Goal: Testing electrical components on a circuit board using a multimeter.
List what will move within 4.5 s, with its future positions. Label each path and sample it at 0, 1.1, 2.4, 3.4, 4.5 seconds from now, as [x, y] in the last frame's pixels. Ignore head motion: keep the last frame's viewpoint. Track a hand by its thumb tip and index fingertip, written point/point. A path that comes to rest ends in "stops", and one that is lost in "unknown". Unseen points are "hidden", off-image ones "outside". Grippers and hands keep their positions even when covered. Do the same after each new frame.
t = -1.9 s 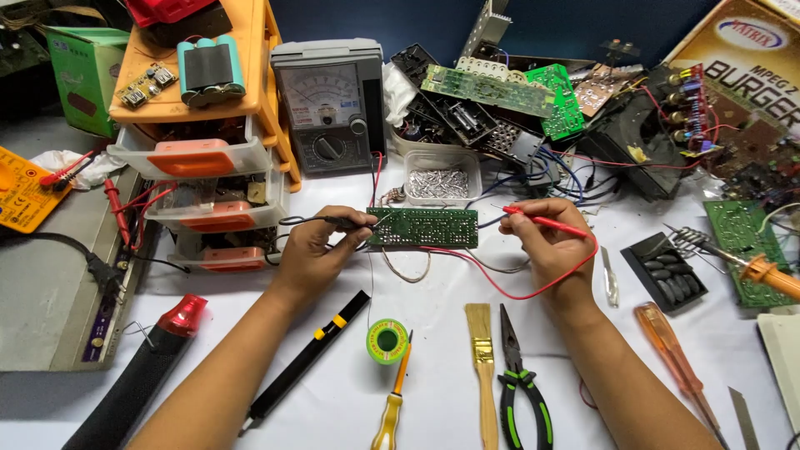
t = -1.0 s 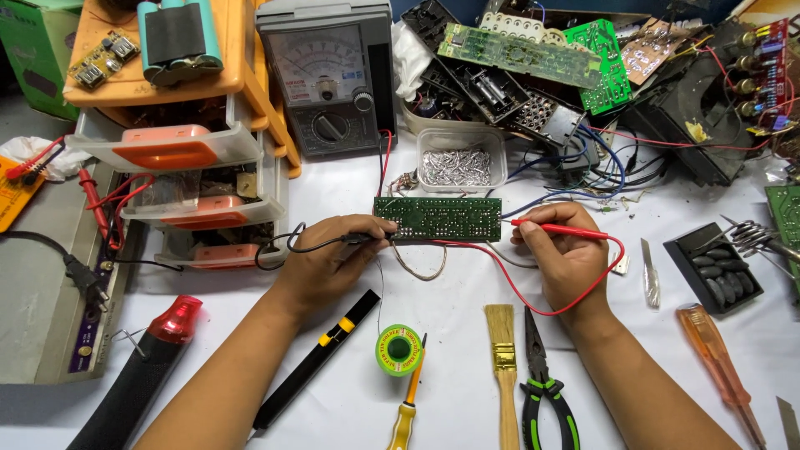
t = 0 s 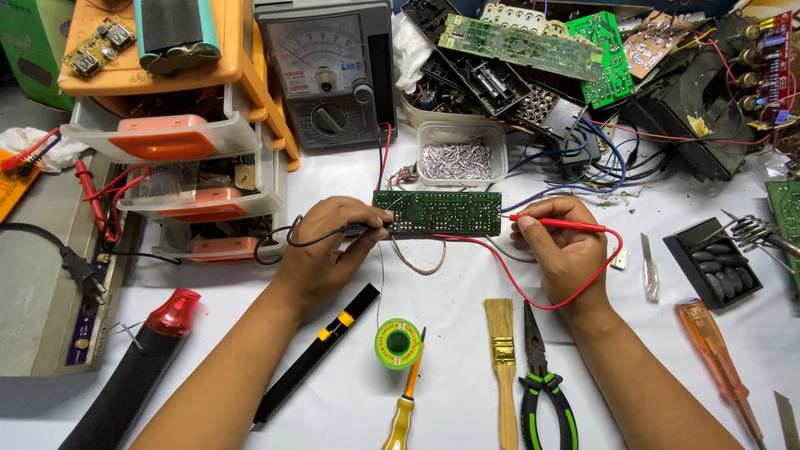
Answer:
black multimeter probe: [358, 228] [401, 252] [361, 211] stops
red multimeter probe: [558, 222] [557, 222] [556, 219] [526, 226] [526, 227]
left hand: [386, 229]/[381, 224] [427, 279]/[431, 265] [383, 219]/[378, 213] stops
right hand: [522, 218]/[531, 216] [522, 219]/[530, 216] [524, 213]/[527, 209] [495, 229]/[500, 222] [494, 227]/[497, 222]

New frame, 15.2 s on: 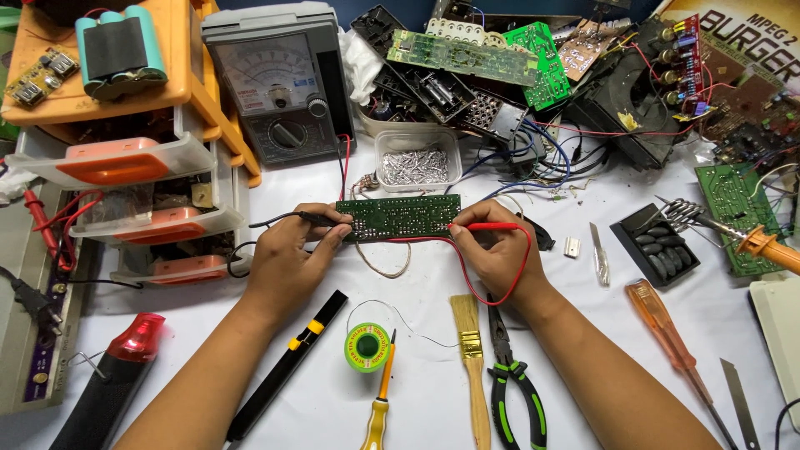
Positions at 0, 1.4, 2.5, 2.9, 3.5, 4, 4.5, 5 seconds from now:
red multimeter probe: [485, 226] [486, 226] [496, 211] stops
right hand: [456, 230]/[459, 225] [454, 225]/[457, 220] [465, 212]/[470, 207] [464, 213]/[468, 207] stops

